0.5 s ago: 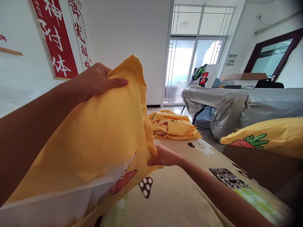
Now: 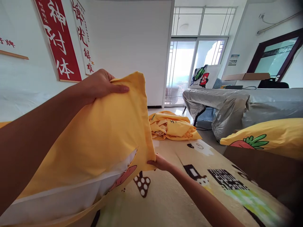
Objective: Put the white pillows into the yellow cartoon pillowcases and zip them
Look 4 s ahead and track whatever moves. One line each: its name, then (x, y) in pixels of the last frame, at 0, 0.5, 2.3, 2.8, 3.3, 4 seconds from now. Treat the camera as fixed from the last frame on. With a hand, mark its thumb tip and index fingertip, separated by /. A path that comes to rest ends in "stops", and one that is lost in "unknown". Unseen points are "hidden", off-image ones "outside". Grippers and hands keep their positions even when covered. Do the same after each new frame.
yellow cartoon pillowcase: (90, 142) (91, 147) (73, 149) (87, 138) (87, 137) (87, 139)
white pillow: (76, 195) (75, 191) (72, 187) (87, 164) (85, 160) (87, 162)
left hand: (128, 90)/(119, 92) (132, 99)/(123, 97) unknown
right hand: (146, 163)/(147, 165) (152, 135)/(147, 132) (126, 170)/(129, 172) (131, 169)/(134, 171) (137, 169)/(137, 170) (140, 172)/(140, 173)

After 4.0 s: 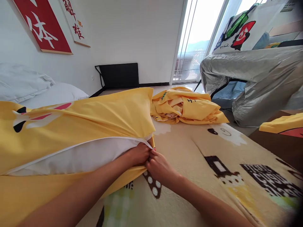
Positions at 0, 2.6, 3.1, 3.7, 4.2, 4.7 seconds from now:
yellow cartoon pillowcase: (76, 129) (80, 125) (77, 127) (80, 126) (84, 128) (85, 128)
white pillow: (80, 158) (93, 149) stops
left hand: (148, 154)/(147, 156) (149, 147)/(151, 144) unknown
right hand: (149, 166)/(149, 166) (165, 160)/(167, 168) (152, 159)/(158, 162) (157, 148)/(152, 133) (159, 145)/(159, 147) (158, 146)/(157, 146)

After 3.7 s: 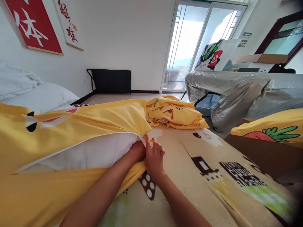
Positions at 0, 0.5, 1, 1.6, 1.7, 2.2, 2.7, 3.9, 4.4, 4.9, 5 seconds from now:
yellow cartoon pillowcase: (73, 129) (77, 131) (79, 131) (80, 131) (81, 131) (82, 131) (81, 131) (82, 130) (79, 160) (102, 140) (92, 120)
left hand: (150, 151)/(152, 147) (149, 150)/(152, 147) (146, 149)/(150, 148) (145, 149)/(151, 150) (146, 149)/(151, 150) (149, 149)/(149, 153) (149, 151)/(153, 152) (149, 145)/(149, 141) unknown
right hand: (152, 151)/(147, 136) (152, 148)/(153, 150) (152, 149)/(151, 149) (153, 148)/(153, 151) (152, 147)/(153, 150) (154, 147)/(153, 148) (153, 147)/(152, 147) (151, 146)/(150, 148) (149, 150)/(149, 150) (136, 183)/(147, 183) (126, 215)/(133, 212)

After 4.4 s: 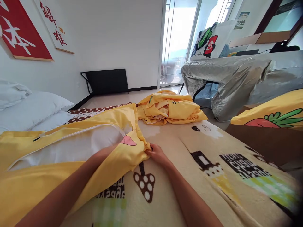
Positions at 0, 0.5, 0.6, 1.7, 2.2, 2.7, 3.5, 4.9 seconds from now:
yellow cartoon pillowcase: (71, 169) (83, 149) (63, 131) (128, 183) (113, 157) (96, 129) (109, 174) (97, 154)
white pillow: hidden hidden hidden (125, 146) (111, 131) (92, 110) (101, 146) (85, 139)
right hand: (146, 150)/(146, 150) (128, 189)/(140, 188) (117, 225)/(124, 222) (188, 181)/(181, 178) unknown

